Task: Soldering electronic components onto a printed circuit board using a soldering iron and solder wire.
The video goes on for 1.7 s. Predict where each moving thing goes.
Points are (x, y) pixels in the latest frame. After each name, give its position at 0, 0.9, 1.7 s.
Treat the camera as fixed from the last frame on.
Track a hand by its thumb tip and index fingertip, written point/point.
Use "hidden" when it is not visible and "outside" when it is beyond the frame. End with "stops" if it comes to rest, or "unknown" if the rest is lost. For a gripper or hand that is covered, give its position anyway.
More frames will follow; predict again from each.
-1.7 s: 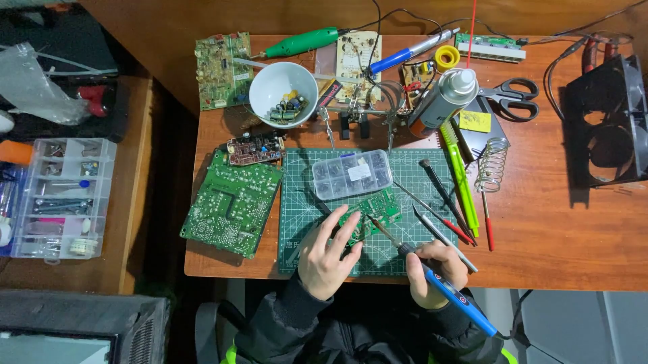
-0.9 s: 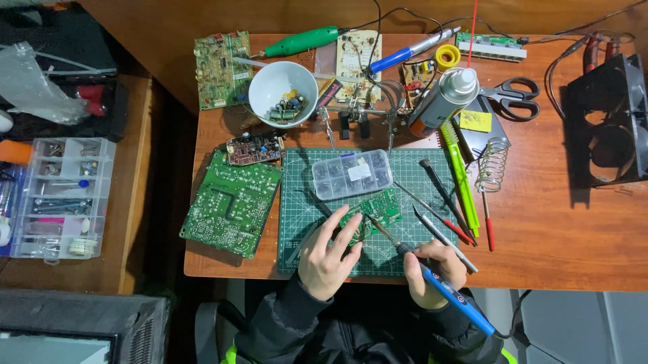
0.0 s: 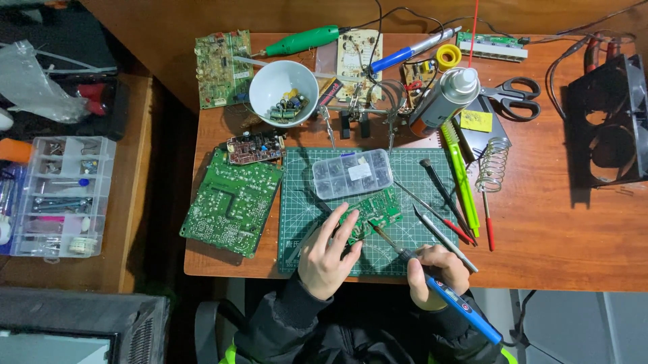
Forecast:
blue soldering iron with digital display: (439, 287) (429, 290) (425, 291)
right hand: (413, 258)/(421, 265) (400, 263)/(410, 265) (395, 266)/(408, 267)

